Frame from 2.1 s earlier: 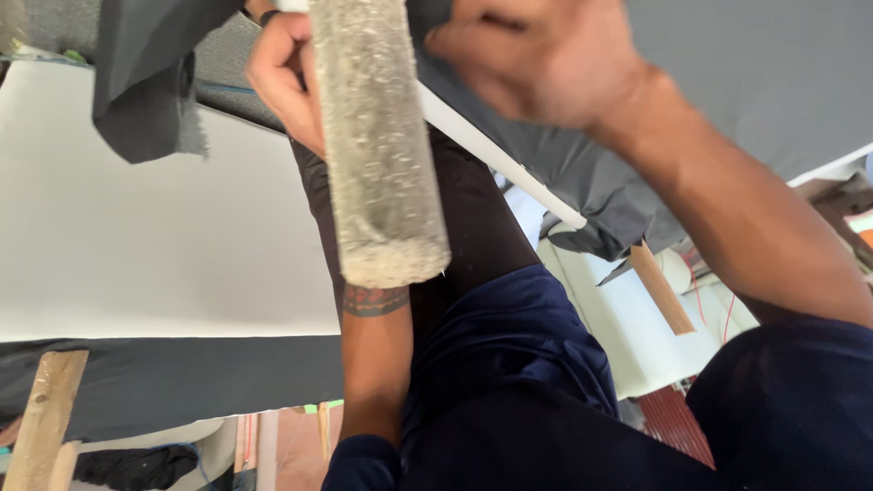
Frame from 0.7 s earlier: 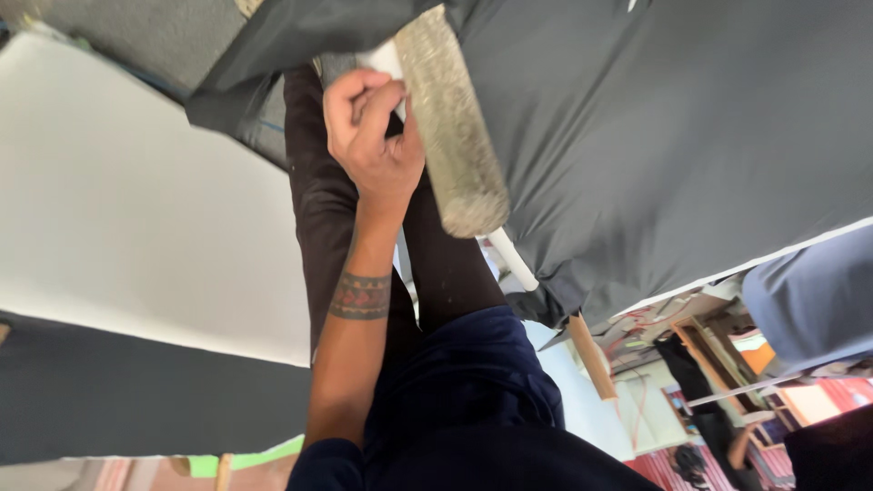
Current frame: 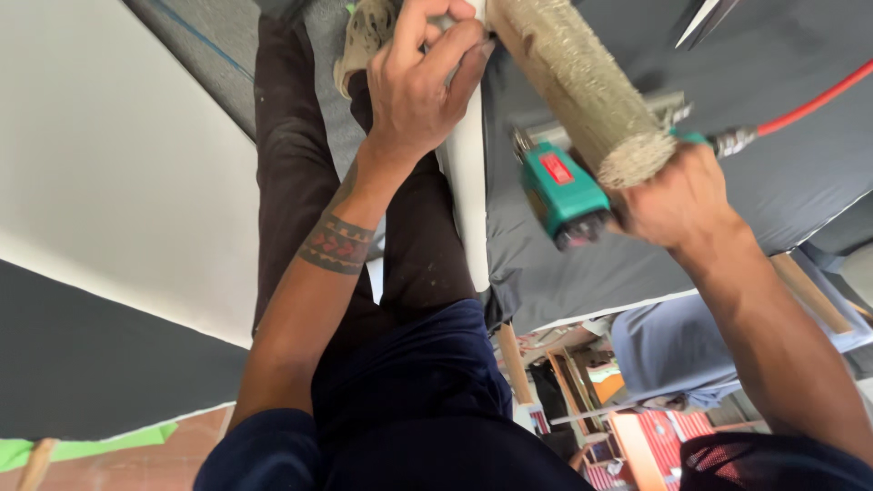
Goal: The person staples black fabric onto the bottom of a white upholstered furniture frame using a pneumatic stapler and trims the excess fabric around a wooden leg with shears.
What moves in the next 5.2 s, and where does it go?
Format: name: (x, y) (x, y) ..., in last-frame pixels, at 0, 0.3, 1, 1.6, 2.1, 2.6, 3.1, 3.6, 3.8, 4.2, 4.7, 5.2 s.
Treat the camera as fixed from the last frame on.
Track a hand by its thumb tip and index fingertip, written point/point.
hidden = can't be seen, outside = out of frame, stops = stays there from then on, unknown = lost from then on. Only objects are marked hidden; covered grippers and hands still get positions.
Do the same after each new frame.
teal pneumatic stapler: (580, 177) (558, 116) (572, 119) (572, 130) (562, 109) (605, 199) (564, 167) (560, 169) (575, 193) (559, 211) (557, 216) (543, 234)
left hand: (480, 40)/(474, 33) (475, 42)/(473, 33) (476, 39)/(473, 26) (477, 41)/(473, 28) (470, 34)/(474, 18) (510, 154)/(440, 90) (502, 152)/(445, 96) (506, 158)/(446, 104) (500, 184)/(443, 128) (501, 188)/(452, 141) (496, 192)/(446, 148) (497, 212)/(453, 162)
right hand: (596, 203)/(595, 158) (600, 177)/(614, 113) (623, 162)/(626, 103) (611, 175)/(627, 100) (592, 155)/(600, 87) (607, 227)/(601, 170) (566, 185)/(558, 141) (560, 199)/(555, 157) (575, 212)/(564, 169) (557, 230)/(549, 187) (567, 239)/(551, 198) (538, 259)/(535, 215)

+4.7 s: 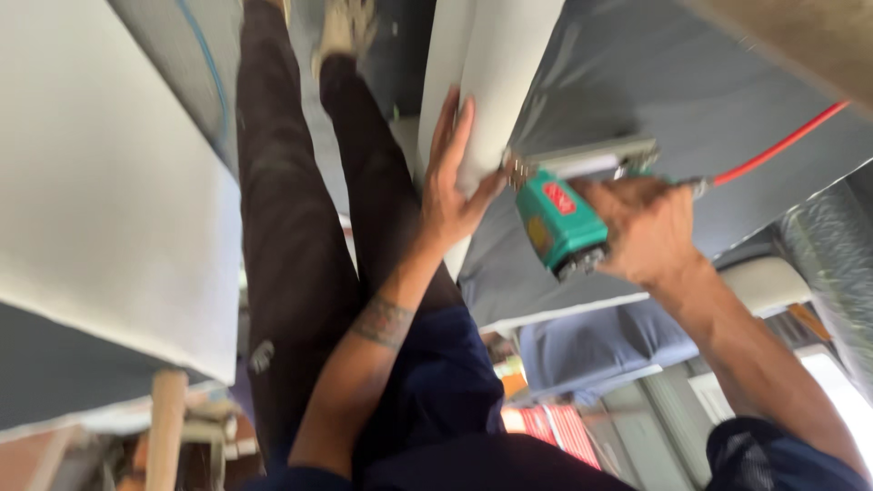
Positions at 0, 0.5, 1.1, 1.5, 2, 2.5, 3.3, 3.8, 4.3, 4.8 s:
teal pneumatic stapler: (576, 207) (552, 223) (551, 222) (598, 255) (619, 283) (673, 133) (685, 40) (689, 24) (839, 39) (585, 229)
left hand: (506, 169)/(469, 99) (494, 193)/(464, 121) (495, 193)/(464, 122) (485, 183)/(466, 107) (578, 56)/(585, 17) outside (552, 22)/outside (558, 12)/outside outside outside
right hand: (579, 234)/(576, 186) (541, 253)/(550, 202) (544, 250)/(550, 200) (569, 253)/(577, 212) (562, 308)/(562, 266) (582, 219)/(587, 178) (689, 113)/(714, 64) (662, 137)/(699, 53) (651, 158)/(710, 35) (512, 235)/(529, 198)

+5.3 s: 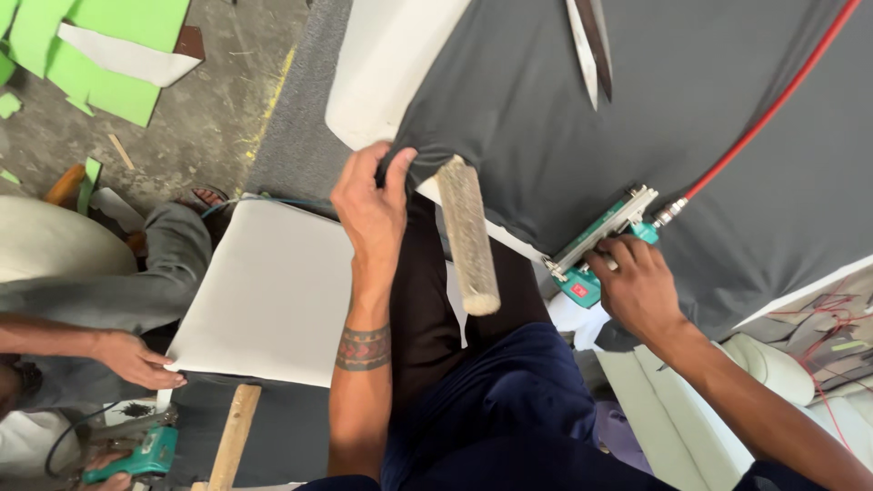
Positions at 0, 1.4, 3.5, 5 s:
teal pneumatic stapler: (600, 252) (569, 256) stops
black fabric sheet: (668, 136) (716, 49) (701, 79) (632, 116)
left hand: (409, 152)/(390, 149) (385, 157)/(351, 156) (409, 113)/(399, 114) (370, 146)/(357, 149)
right hand: (605, 274)/(585, 252) (402, 116)/(391, 102) (469, 53)/(466, 4) (421, 117)/(436, 33)

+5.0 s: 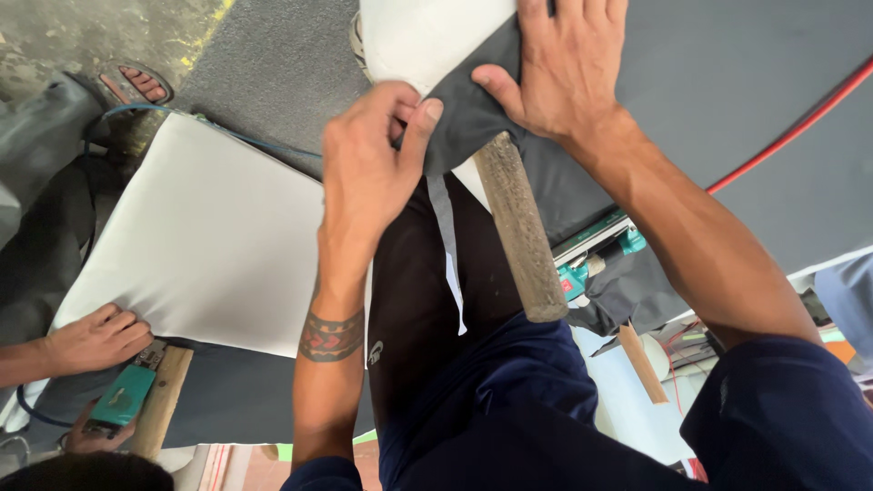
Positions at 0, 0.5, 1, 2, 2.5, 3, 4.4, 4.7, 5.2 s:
teal pneumatic stapler: (587, 262) (587, 262) (587, 262) (622, 287) (641, 46) (616, 58) (556, 103) (713, 5) outside
black fabric sheet: (709, 130) (716, 118) (710, 149) stops
left hand: (436, 101)/(415, 100) (413, 85)/(398, 96) (504, 122)/(545, 91) (476, 116)/(499, 55) (472, 111)/(497, 54) (477, 109)/(500, 52) (472, 117)/(427, 51) (434, 112)/(367, 52) (415, 125)/(389, 115)
right hand: (484, 76)/outside (479, 62)/outside (465, 63)/outside (641, 314)/(627, 261) (606, 88)/(611, 58) (585, 85)/(585, 70) (525, 142)/(519, 122) (634, 70)/(684, 16) unknown

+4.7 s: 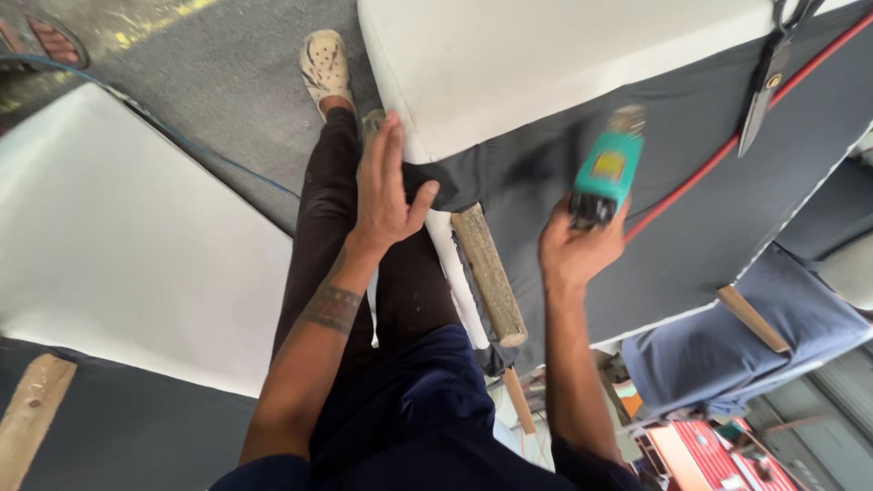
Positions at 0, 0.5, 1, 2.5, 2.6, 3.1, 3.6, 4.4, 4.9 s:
teal pneumatic stapler: (608, 166) (589, 150) stops
black-handled shears: (772, 71) (766, 160) (758, 278) (438, 257) (437, 248) (430, 235) (414, 317) hidden hidden
left hand: (434, 183)/(397, 130) (412, 187)/(391, 174) (425, 253)/(422, 226) (414, 208)/(406, 198) (413, 209)/(406, 198) (406, 204)/(397, 191) (479, 81)/(487, 48) (454, 192)/(491, 197) (444, 190)/(462, 214)

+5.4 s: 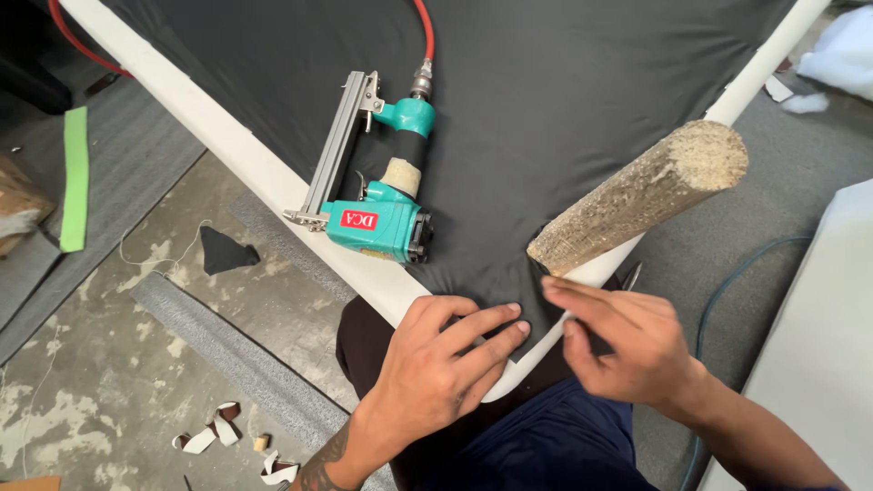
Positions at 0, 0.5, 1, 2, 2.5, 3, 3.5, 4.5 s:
black fabric sheet: (532, 109) (512, 93) (513, 65) (525, 97) (517, 108) (505, 124) (508, 123) (507, 131)
left hand: (503, 355)/(524, 320) (511, 311)/(525, 282) (463, 272)/(465, 246) (530, 342)/(541, 317) (522, 368)/(537, 323) (512, 374)/(519, 316) (515, 367)/(528, 344) (509, 367)/(507, 356)
right hand: (574, 315)/(557, 282) (574, 187)/(559, 168) (517, 255)/(504, 229) (545, 322)/(554, 300) (576, 317)/(556, 304) (560, 335)/(537, 320) (561, 331)/(546, 322) (549, 344)/(525, 308)

